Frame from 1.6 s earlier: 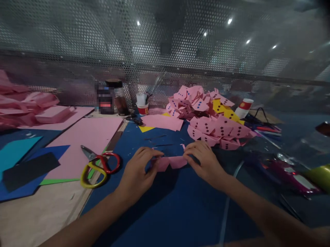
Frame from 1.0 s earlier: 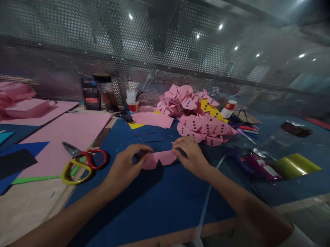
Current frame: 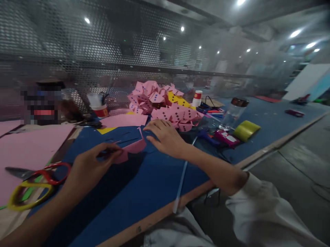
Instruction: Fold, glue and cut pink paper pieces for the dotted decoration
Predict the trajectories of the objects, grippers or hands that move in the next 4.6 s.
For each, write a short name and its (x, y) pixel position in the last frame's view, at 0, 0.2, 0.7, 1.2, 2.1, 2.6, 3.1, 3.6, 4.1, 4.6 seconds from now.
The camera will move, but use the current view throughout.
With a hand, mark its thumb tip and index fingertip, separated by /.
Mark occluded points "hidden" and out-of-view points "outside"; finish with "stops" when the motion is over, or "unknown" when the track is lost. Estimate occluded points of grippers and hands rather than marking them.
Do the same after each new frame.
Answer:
pink paper glasses cutout: (129, 150) (129, 152) (131, 153) (130, 153) (123, 148) (120, 148) (122, 151) stops
blue hot glue gun: (207, 137) (207, 137) (207, 137) (215, 138) (161, 116) (161, 128) (154, 140) (154, 144) (152, 146) (152, 147)
left hand: (122, 152)/(119, 151) (122, 153)/(120, 151) (123, 154)/(122, 152) (123, 154)/(122, 152) (118, 148)/(117, 149) (115, 146)/(114, 148) (118, 147)/(117, 150) stops
right hand: (147, 137)/(144, 132) (177, 130)/(178, 129) (207, 140)/(210, 136) (210, 142)/(212, 140) (165, 127)/(170, 127) (156, 138)/(156, 138) (152, 150)/(157, 148) (150, 155)/(159, 152) stops

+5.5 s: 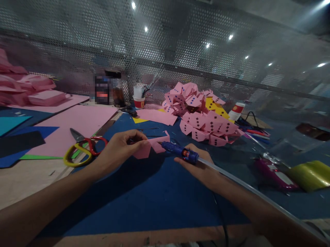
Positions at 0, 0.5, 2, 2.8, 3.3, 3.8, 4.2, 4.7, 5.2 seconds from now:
pink paper glasses cutout: (151, 145) (151, 145) (149, 159) (141, 155) (140, 153) (138, 153) (138, 152) (137, 150) (130, 139)
blue hot glue gun: (180, 151) (181, 151) (189, 134) (159, 115) (156, 120) (152, 124) (152, 124) (154, 122) (160, 110)
left hand: (150, 141)/(148, 144) (150, 141)/(147, 144) (148, 153)/(146, 157) (137, 149)/(139, 155) (136, 147)/(137, 153) (135, 147)/(136, 154) (135, 146)/(136, 153) (134, 144)/(134, 151) (128, 133)/(127, 139)
right hand: (177, 160)/(184, 159) (177, 158)/(185, 158) (180, 143)/(184, 146) (153, 124)/(157, 128) (152, 127)/(156, 128) (150, 129)/(151, 128) (149, 130)/(153, 130) (150, 128)/(154, 129) (153, 119)/(157, 124)

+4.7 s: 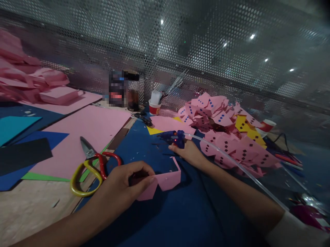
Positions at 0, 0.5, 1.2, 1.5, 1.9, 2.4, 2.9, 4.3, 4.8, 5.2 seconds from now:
pink paper glasses cutout: (158, 183) (150, 165) (146, 157) (146, 160) (147, 161) (147, 161) (148, 162) (146, 159) stops
blue hot glue gun: (174, 138) (187, 130) (186, 164) (185, 167) (183, 170) stops
left hand: (156, 176)/(154, 182) (148, 159)/(145, 164) (145, 152)/(141, 157) (146, 154)/(142, 159) (147, 155)/(142, 160) (149, 155)/(143, 160) (148, 156)/(143, 160) (145, 153)/(141, 157) stops
right hand: (169, 145)/(172, 146) (178, 141)/(181, 146) (179, 173)/(185, 173) (180, 175)/(183, 172) (185, 180)/(182, 172) (188, 181)/(182, 172) (187, 181)/(181, 171) (185, 178)/(183, 172) (186, 178)/(183, 173) (188, 179)/(184, 173)

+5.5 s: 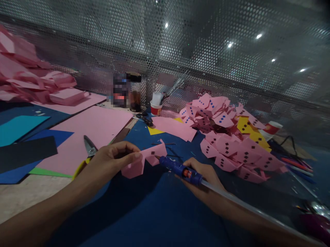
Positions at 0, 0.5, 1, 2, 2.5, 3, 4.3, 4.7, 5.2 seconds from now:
pink paper glasses cutout: (144, 158) (144, 158) (144, 159) (145, 158) (144, 158) (144, 158) (148, 182) (147, 186) (147, 186)
blue hot glue gun: (181, 170) (180, 170) (181, 170) (180, 170) (180, 169) (186, 164) (176, 127) (162, 133) (159, 135)
left hand: (144, 153)/(140, 157) (144, 153)/(140, 157) (144, 153)/(140, 156) (144, 152)/(139, 156) (144, 153)/(139, 157) (142, 152)/(138, 156) (147, 174)/(143, 178) (145, 177)/(142, 182) (144, 177)/(142, 182)
right hand: (187, 181)/(183, 175) (186, 180)/(183, 175) (186, 180)/(184, 176) (186, 178)/(185, 176) (186, 179)/(186, 176) (180, 171)/(185, 172) (167, 139)/(177, 144) (157, 143)/(164, 144) (157, 145)/(161, 144)

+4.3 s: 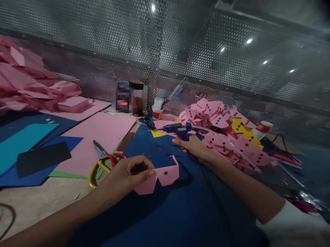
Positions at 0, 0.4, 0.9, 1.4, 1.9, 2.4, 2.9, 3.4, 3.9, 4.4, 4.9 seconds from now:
pink paper glasses cutout: (157, 178) (156, 182) (156, 182) (156, 182) (154, 176) (148, 162) stops
blue hot glue gun: (178, 130) (165, 135) (162, 138) (162, 137) (169, 131) (193, 141) (190, 164) (188, 169) (187, 172) stops
left hand: (156, 171)/(152, 175) (154, 174)/(151, 179) (154, 174)/(152, 179) (154, 174)/(151, 179) (153, 169)/(149, 174) (147, 156)/(143, 160) stops
right hand: (171, 140)/(180, 144) (161, 144)/(167, 146) (161, 146)/(164, 146) (161, 146)/(164, 146) (163, 141)/(169, 144) (184, 155)/(190, 158) (184, 174)/(186, 171) (184, 176)/(189, 176) (190, 182)/(187, 176) stops

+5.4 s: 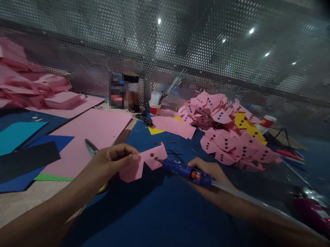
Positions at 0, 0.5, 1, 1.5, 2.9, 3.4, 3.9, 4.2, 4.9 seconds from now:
pink paper glasses cutout: (143, 161) (141, 157) (142, 158) (142, 159) (142, 158) (142, 159) (142, 158) (142, 158) (147, 180)
blue hot glue gun: (188, 172) (187, 170) (186, 171) (186, 171) (185, 172) (185, 172) (184, 171) (189, 169) (197, 148)
left hand: (142, 156)/(137, 159) (140, 152)/(135, 156) (139, 153)/(135, 156) (139, 153)/(135, 156) (139, 154)/(135, 157) (139, 153)/(134, 157) (140, 153)/(135, 157) (139, 153)/(134, 156) (147, 169)/(142, 173)
right hand: (191, 182)/(187, 176) (189, 178)/(189, 175) (189, 180)/(188, 176) (190, 180)/(189, 177) (192, 182)/(192, 177) (191, 181)/(192, 178) (192, 181)/(192, 178) (188, 177)/(193, 177) (187, 161)/(193, 164)

